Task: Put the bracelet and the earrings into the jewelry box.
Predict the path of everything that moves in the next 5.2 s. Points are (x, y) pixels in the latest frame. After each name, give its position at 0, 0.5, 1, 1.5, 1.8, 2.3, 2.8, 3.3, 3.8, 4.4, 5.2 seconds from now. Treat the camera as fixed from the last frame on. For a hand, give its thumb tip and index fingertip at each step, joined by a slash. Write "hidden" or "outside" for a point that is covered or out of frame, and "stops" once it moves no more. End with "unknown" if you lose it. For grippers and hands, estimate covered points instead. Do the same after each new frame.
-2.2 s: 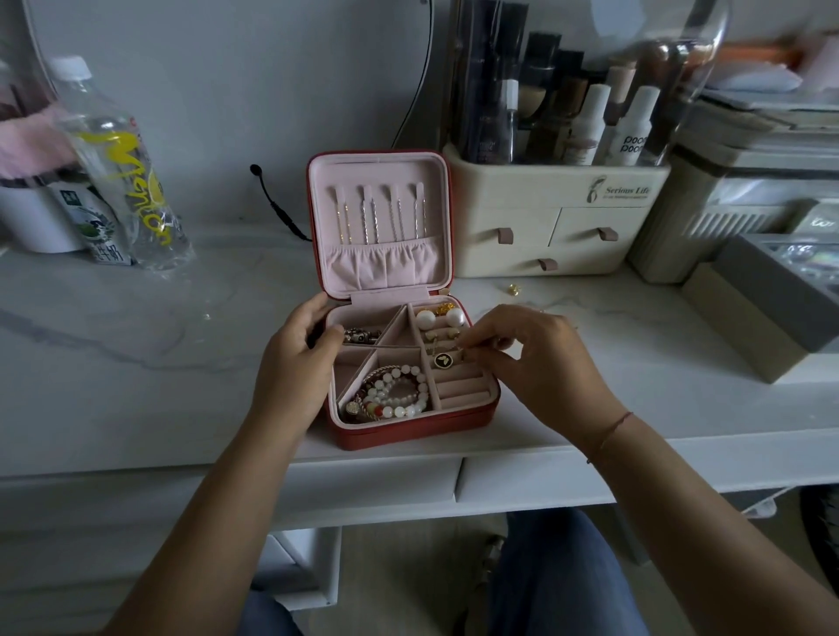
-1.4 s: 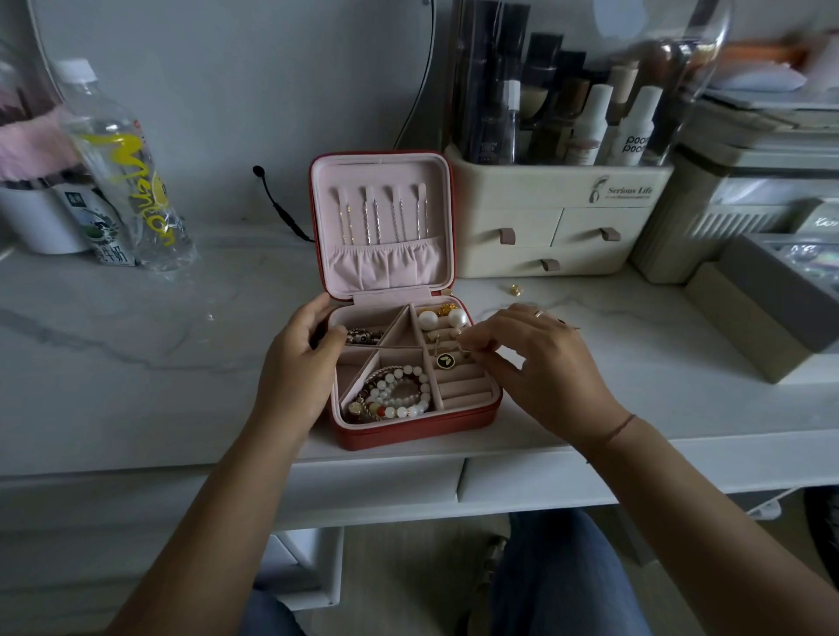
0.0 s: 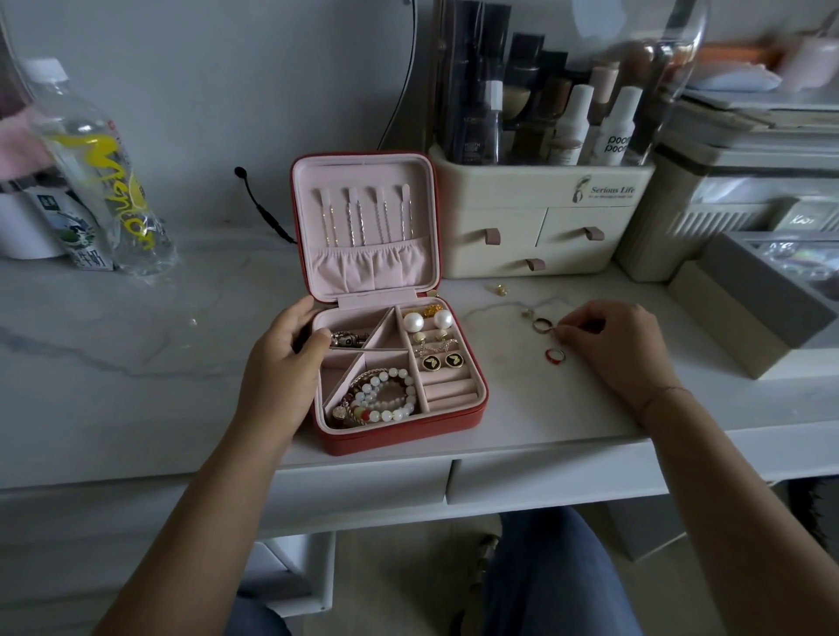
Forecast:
rose gold ring: (556, 334) (500, 339) (436, 385) (430, 391) stops
red ring: (554, 355) (554, 355) (554, 355) (554, 355) (554, 355) (543, 352) (533, 352) (453, 388) (453, 389) (464, 391) (464, 391)
right hand: (556, 328)/(560, 327) (504, 327)/(508, 330) (441, 377)/(444, 387) (440, 397)/(424, 396) (550, 343)/(549, 332) (541, 347)/(550, 343) (533, 347)/(538, 345) (460, 391)/(465, 393) (460, 379)/(457, 387) (531, 317)/(536, 305) (551, 309)/(555, 326)

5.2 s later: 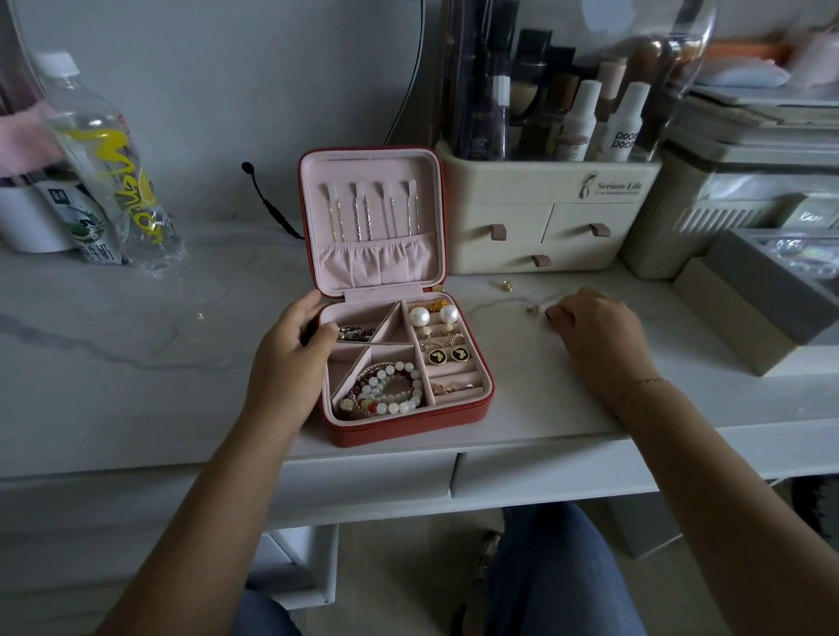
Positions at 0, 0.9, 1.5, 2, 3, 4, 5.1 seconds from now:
dark metal ring: (549, 316) (453, 385) stops
small gold pearl earring: (534, 309) (534, 309) (534, 309) (534, 309) (534, 309) (518, 309) (467, 361)
right hand: (556, 305)/(561, 322) (454, 380)/(445, 385) (450, 377)/(456, 384) (454, 381)/(456, 385) (433, 359)/(439, 363) (520, 309)/(526, 311) (459, 353)/(465, 355)

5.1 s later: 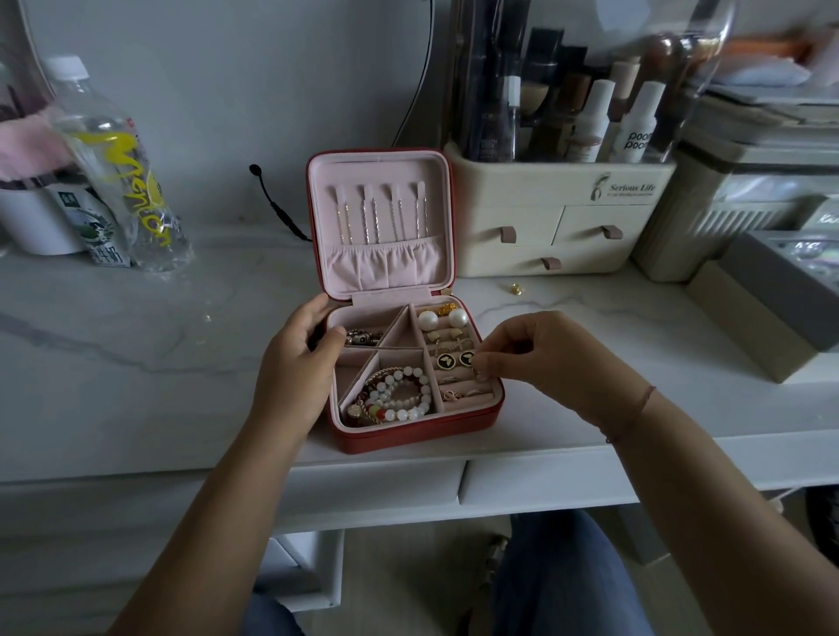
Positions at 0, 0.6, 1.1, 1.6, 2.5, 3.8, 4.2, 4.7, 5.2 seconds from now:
gold stud earring: (516, 288) (516, 288) (515, 288) (512, 291) (452, 367) hidden (468, 358) (464, 368) (461, 375)
right hand: (468, 358)/(474, 360) (468, 357)/(492, 364) (516, 284)/(522, 271) (515, 290)/(516, 290) (457, 365)/(434, 352) (472, 338)/(442, 322) (472, 359)/(471, 350) (480, 363)/(481, 369) (492, 384)/(476, 388)

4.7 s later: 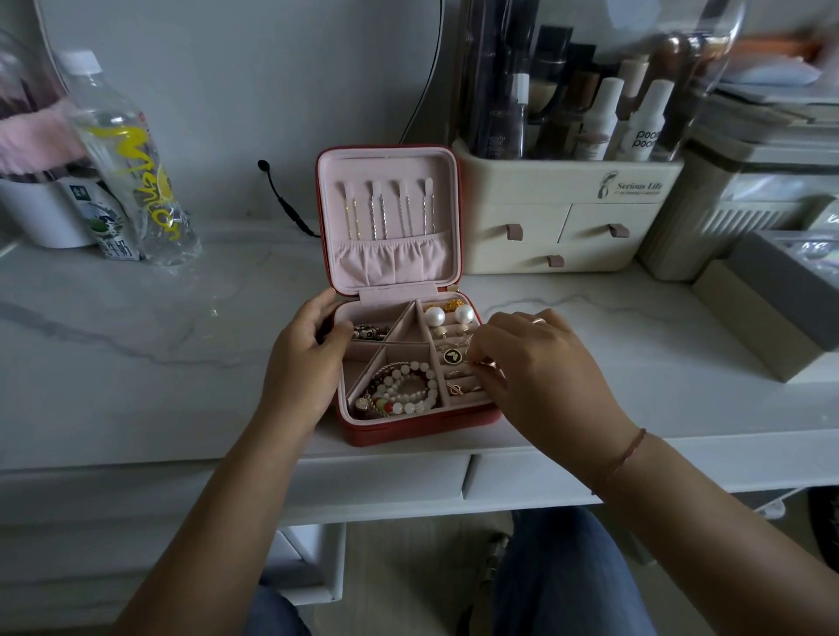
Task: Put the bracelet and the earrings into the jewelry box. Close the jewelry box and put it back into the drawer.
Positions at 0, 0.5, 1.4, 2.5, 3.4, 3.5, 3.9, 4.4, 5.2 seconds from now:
red jewelry box: (413, 342) (413, 342) (413, 342) (413, 342) (413, 342) (413, 342) (413, 342) (420, 344) (397, 347)
left hand: (345, 319)/(351, 285) (347, 321)/(352, 286) (349, 324)/(348, 286) (313, 255)/(331, 257) (415, 379)/(366, 304) (426, 394)/(371, 301) (359, 275)/(328, 268) (280, 264)/(345, 266) (422, 325)/(402, 271)
right hand: (487, 358)/(488, 364) (498, 379)/(483, 383) (513, 367)/(475, 364) (479, 259)/(447, 264) (471, 300)/(460, 273) (467, 302)/(458, 282) (481, 266)/(449, 277) (525, 241)/(465, 248) (475, 320)/(443, 289)

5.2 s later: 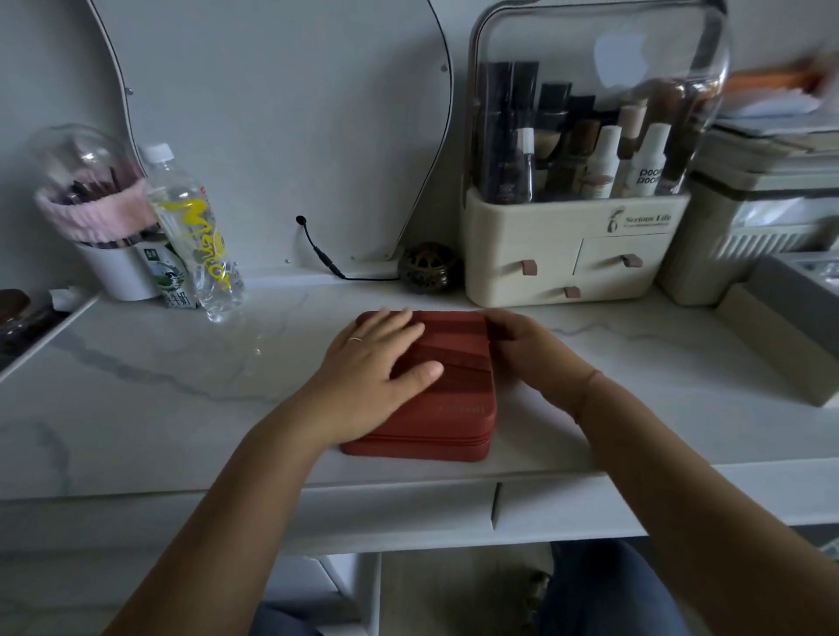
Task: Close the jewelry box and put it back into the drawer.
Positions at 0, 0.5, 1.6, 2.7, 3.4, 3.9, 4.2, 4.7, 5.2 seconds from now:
red jewelry box: (422, 380) (424, 382) (424, 387) (404, 395) (404, 397) (403, 395) (405, 390) (413, 380) (434, 382)
left hand: (443, 360)/(424, 310) (443, 366)/(430, 312) (440, 360)/(428, 313) (403, 449)/(394, 454) (375, 454)/(374, 442) (350, 449)/(345, 443) (328, 443)/(328, 436) (338, 429)/(340, 431) (416, 446)/(411, 441)
right hand: (496, 352)/(464, 324) (486, 334)/(485, 339) (419, 470)/(408, 462) (420, 411)/(414, 388) (426, 421)/(420, 385) (429, 424)/(422, 387) (429, 424)/(422, 385) (460, 403)/(446, 368) (436, 427)/(440, 367)

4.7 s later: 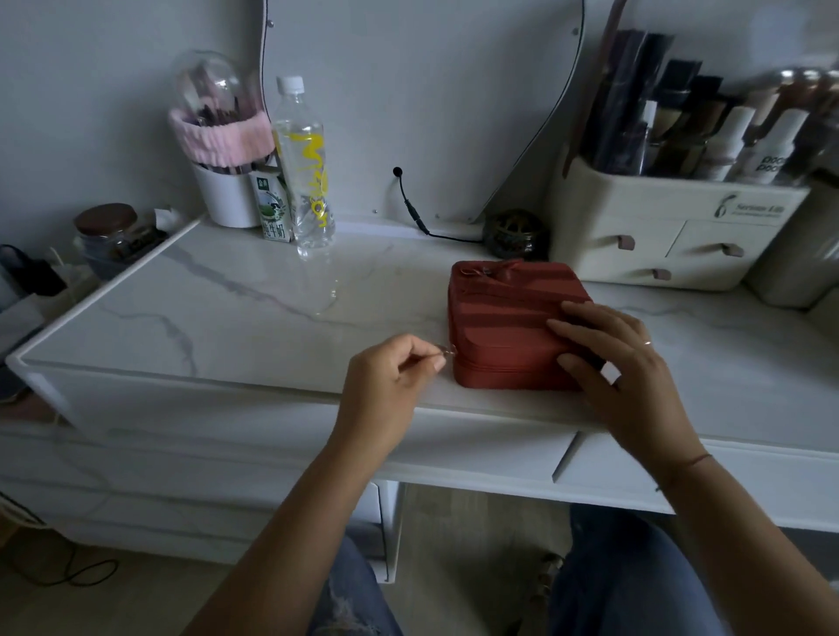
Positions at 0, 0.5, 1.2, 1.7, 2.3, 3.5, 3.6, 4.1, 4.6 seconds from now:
red jewelry box: (520, 323) (542, 326) (540, 325) (554, 327) (569, 331) (569, 331) (569, 331) (569, 331) (557, 327)
white wooden drawer: (734, 483) (734, 483) (734, 483) (734, 483) outside outside outside outside outside
left hand: (438, 358)/(443, 359) (514, 383)/(509, 378) (437, 292)/(434, 288) (523, 284)/(481, 283) (651, 455)/(653, 412) (809, 546)/(737, 560) outside/(751, 575) (672, 382)/(647, 370) (508, 271)/(501, 284)
right hand: (561, 351)/(552, 317) (543, 365)/(546, 315) (562, 351)/(551, 310) (626, 328)/(627, 303) (798, 521)/(794, 506) outside outside outside (635, 296)/(602, 306)

